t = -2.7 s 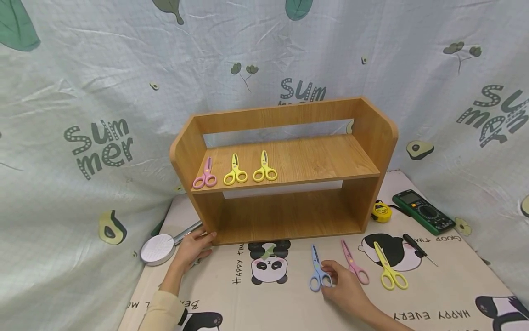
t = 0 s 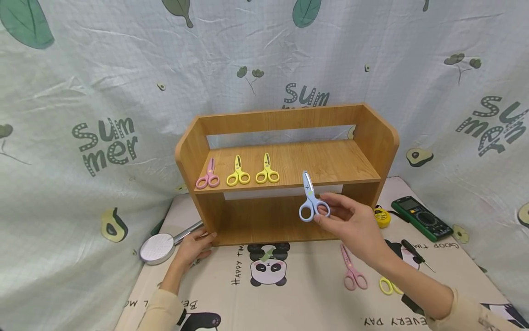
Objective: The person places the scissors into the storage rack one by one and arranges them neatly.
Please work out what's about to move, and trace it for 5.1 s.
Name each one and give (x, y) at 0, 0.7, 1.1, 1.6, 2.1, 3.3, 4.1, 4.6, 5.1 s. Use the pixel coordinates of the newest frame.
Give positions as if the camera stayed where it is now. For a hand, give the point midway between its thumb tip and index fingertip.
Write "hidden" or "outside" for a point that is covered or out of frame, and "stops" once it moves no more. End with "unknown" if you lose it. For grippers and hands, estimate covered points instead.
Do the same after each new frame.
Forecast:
blue scissors: (312, 199) (298, 168) stops
right hand: (314, 209) (298, 173) (294, 171) (293, 171) (294, 173) (295, 174) (338, 180) (349, 235) (350, 265)

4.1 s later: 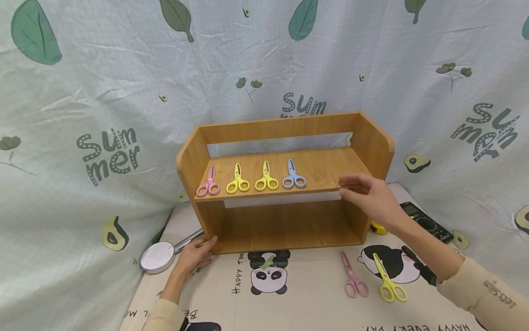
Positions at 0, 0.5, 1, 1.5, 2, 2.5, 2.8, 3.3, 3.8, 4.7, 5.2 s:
pink scissors: (351, 275) (351, 275) (351, 275) (351, 275) (349, 274) (349, 273) (349, 273) (348, 274) (348, 274) (348, 260) (346, 223)
right hand: (335, 186) (348, 241) (350, 271) (349, 281) (347, 284) (348, 282) (350, 282) (349, 281) (350, 281) (352, 267) (349, 230)

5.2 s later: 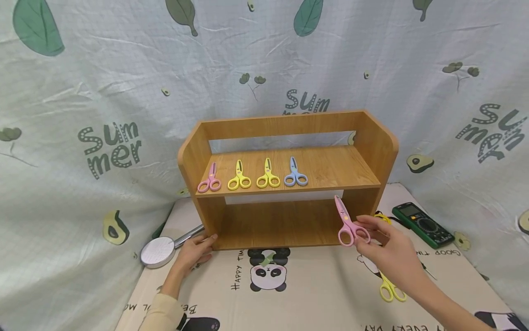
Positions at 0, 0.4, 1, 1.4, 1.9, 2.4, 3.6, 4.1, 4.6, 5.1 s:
pink scissors: (348, 222) (342, 192) (328, 172) (323, 170) stops
right hand: (350, 230) (346, 198) (328, 175) (322, 172) (317, 173) (320, 171) (326, 167) (356, 203) (384, 256) (391, 284)

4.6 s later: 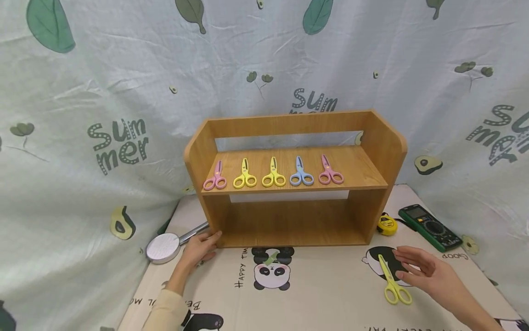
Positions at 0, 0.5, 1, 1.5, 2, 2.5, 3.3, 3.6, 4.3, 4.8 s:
yellow scissors: (391, 280) (391, 280) (390, 280) (391, 279) (392, 280) (391, 279) (390, 274) (387, 261) (374, 209) (374, 183)
right hand: (390, 258) (396, 286) (388, 289) (388, 289) (391, 289) (392, 290) (391, 284) (388, 268) (375, 214) (374, 189)

